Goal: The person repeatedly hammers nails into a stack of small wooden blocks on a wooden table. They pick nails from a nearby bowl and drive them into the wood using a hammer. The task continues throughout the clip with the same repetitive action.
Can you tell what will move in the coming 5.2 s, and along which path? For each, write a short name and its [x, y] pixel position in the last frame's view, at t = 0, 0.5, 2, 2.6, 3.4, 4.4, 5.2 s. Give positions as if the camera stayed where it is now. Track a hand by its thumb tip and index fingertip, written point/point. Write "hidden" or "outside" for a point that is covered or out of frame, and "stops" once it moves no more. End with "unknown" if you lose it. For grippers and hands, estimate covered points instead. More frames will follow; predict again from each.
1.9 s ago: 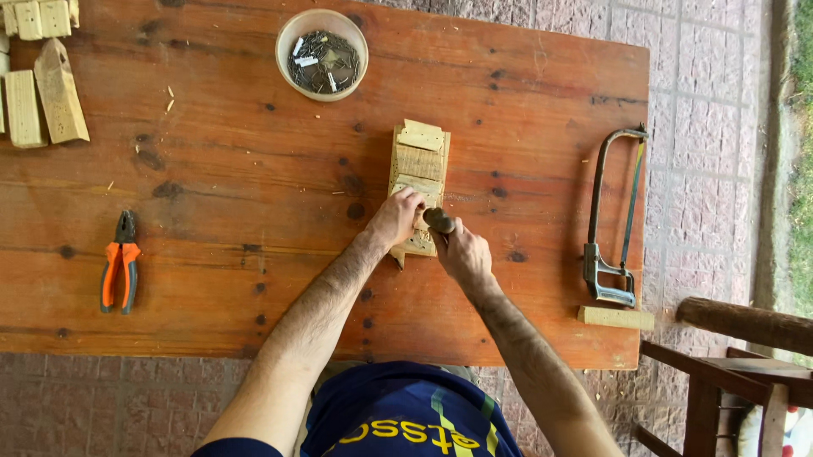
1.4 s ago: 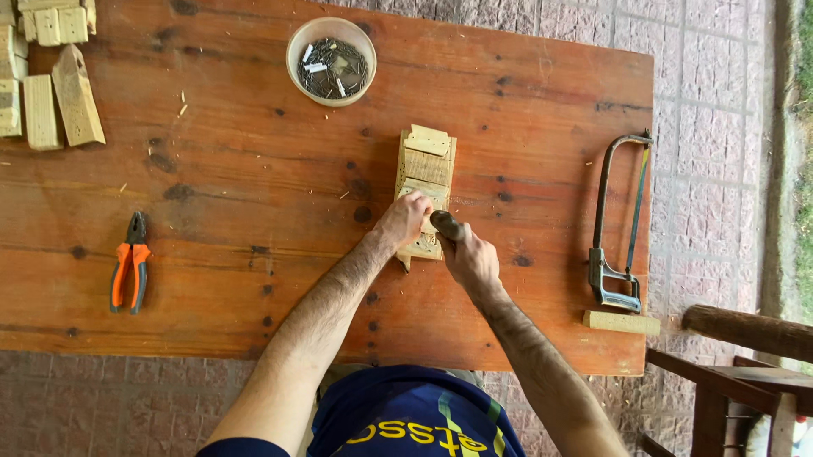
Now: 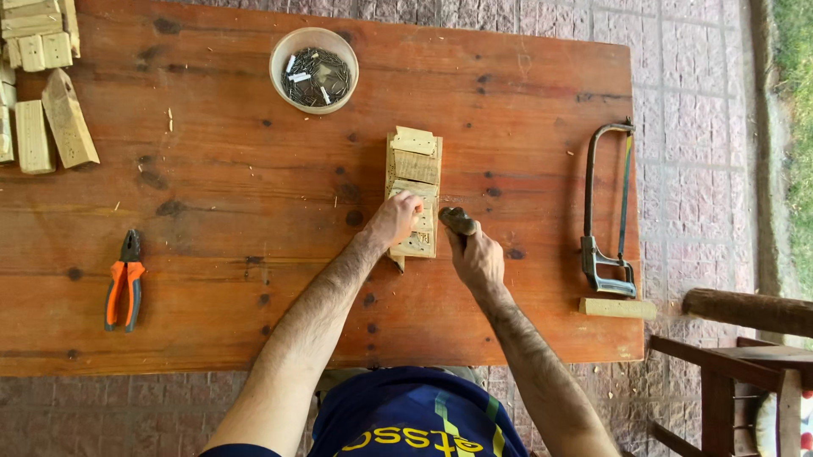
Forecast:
ball-peen hammer with yellow handle: [461, 228] [469, 244] [470, 240] [470, 241] [471, 240] [418, 217] [410, 218]
left hand: [417, 220]/[418, 215] [392, 205]/[389, 197] [396, 218]/[400, 216] [399, 218]/[400, 217] [402, 220]/[398, 216] [394, 222]/[391, 212] [396, 222]/[392, 211]
right hand: [445, 231]/[464, 239] [456, 248]/[476, 253] [458, 244]/[477, 248] [459, 245]/[478, 248] [458, 244]/[478, 247] [408, 225]/[427, 226] [402, 230]/[421, 230]

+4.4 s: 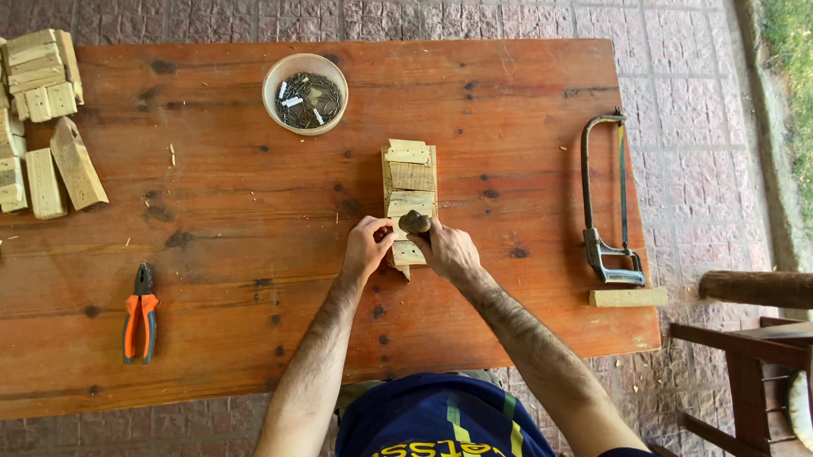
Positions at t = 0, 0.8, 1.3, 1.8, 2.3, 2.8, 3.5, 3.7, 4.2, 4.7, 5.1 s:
ball-peen hammer with yellow handle: [419, 227] [412, 229] [412, 230] [420, 228] [409, 234] [407, 232] [468, 223] [480, 225] [484, 233] [480, 234] [444, 226]
left hand: [396, 235]/[393, 224] [398, 234]/[394, 224] [398, 235]/[394, 225] [396, 234]/[392, 222] [397, 237]/[394, 224] [396, 235]/[394, 222] [397, 236]/[395, 224] [402, 236]/[401, 228] [409, 233]/[409, 227] [425, 235]/[420, 225] [421, 239]/[417, 224]
right hand: [410, 236]/[429, 235] [405, 241]/[424, 239] [403, 236]/[423, 239] [409, 237]/[429, 238] [408, 249]/[426, 243] [406, 248]/[422, 244] [454, 226]/[471, 235] [468, 228]/[486, 238] [472, 236]/[488, 246] [468, 239]/[483, 248] [436, 236]/[451, 236]

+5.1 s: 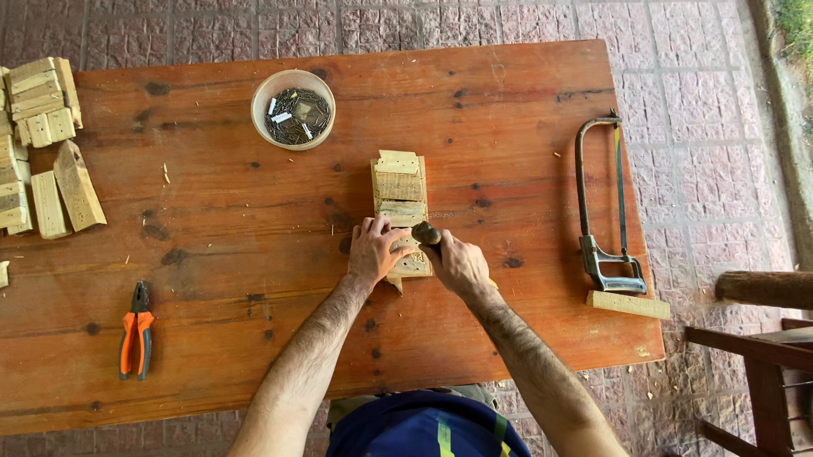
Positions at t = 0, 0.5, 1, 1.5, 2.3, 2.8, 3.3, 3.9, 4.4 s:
ball-peen hammer with yellow handle: [429, 239] [426, 242] [426, 238] [446, 241] [460, 255] [460, 254] [457, 252] [475, 262] [475, 262]
left hand: [411, 250]/[406, 234] [412, 249]/[407, 233] [412, 252]/[406, 238] [410, 250]/[406, 234] [416, 239]/[413, 237] [415, 238]/[414, 238] [415, 239]/[414, 238] [371, 239]/[380, 213] [371, 234]/[383, 216]
right hand: [423, 248]/[439, 247] [422, 254]/[439, 253] [421, 254]/[440, 251] [435, 250]/[452, 252] [456, 270]/[468, 253] [454, 269]/[467, 252] [454, 267]/[464, 250] [431, 239]/[423, 207] [429, 226]/[420, 214]

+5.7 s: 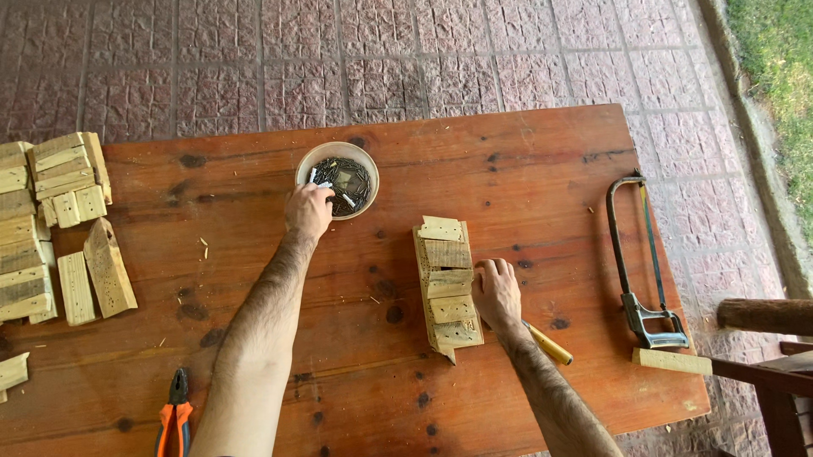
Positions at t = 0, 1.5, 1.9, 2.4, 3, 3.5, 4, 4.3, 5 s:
small metal nail: hidden hidden hidden [417, 248] [435, 289] [418, 291] stops
left hand: [329, 202]/[332, 194] [324, 202]/[332, 208] [330, 199]/[332, 201] [416, 248]/[415, 244] [437, 292]/[438, 288] [411, 293]/[416, 283] stops
right hand: [478, 277]/[476, 266] [475, 283]/[476, 274] [479, 285]/[481, 276] [450, 274]/[449, 259] [483, 291]/[481, 285] [470, 289]/[467, 272] [461, 282]/[461, 262] [463, 279]/[466, 269] [464, 288]/[464, 271]

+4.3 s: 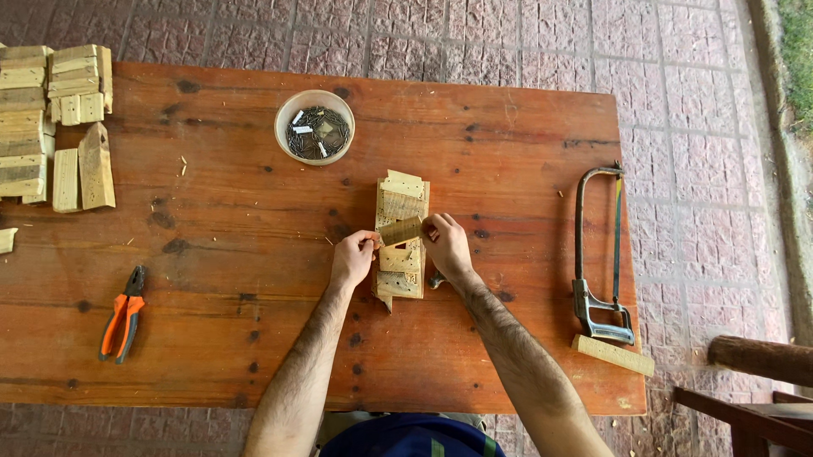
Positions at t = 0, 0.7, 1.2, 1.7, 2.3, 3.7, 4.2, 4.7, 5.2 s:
ball-peen hammer with yellow handle: [437, 279] [437, 279] [437, 279] [437, 279] [437, 279] [453, 270] [457, 275] [428, 239] [392, 226]
small metal nail: [376, 242] [378, 243] [378, 245] [379, 225] [384, 227] [389, 232] stops
left hand: [371, 244]/[380, 238] [371, 242]/[381, 235] [373, 245]/[380, 238] [376, 231]/[374, 217] [384, 230]/[378, 216] [389, 236]/[389, 224] [390, 236]/[387, 225] stops
right hand: [420, 236]/[423, 226] [421, 246]/[423, 231] [420, 248]/[419, 231] [420, 246]/[411, 239] [422, 248]/[412, 239] [455, 274]/[461, 253] [459, 292]/[468, 280] [430, 251]/[447, 250] [397, 242]/[412, 240]

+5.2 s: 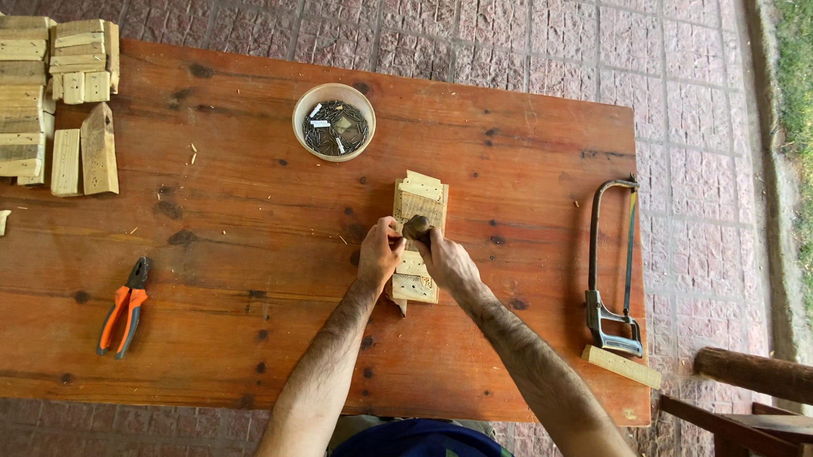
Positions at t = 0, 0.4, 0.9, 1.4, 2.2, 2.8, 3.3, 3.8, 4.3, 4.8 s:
ball-peen hammer with yellow handle: [420, 232] [419, 235] [431, 233] [422, 231] [422, 231] [420, 233] [416, 232] [439, 228] [464, 240] [478, 246]
right hand: [415, 246]/[428, 245] [416, 251]/[429, 247] [425, 245]/[440, 244] [416, 244]/[430, 245] [411, 243]/[425, 245] [414, 248]/[428, 246] [411, 246]/[425, 247] [431, 238]/[445, 241] [457, 247]/[468, 257] [472, 251]/[480, 263]

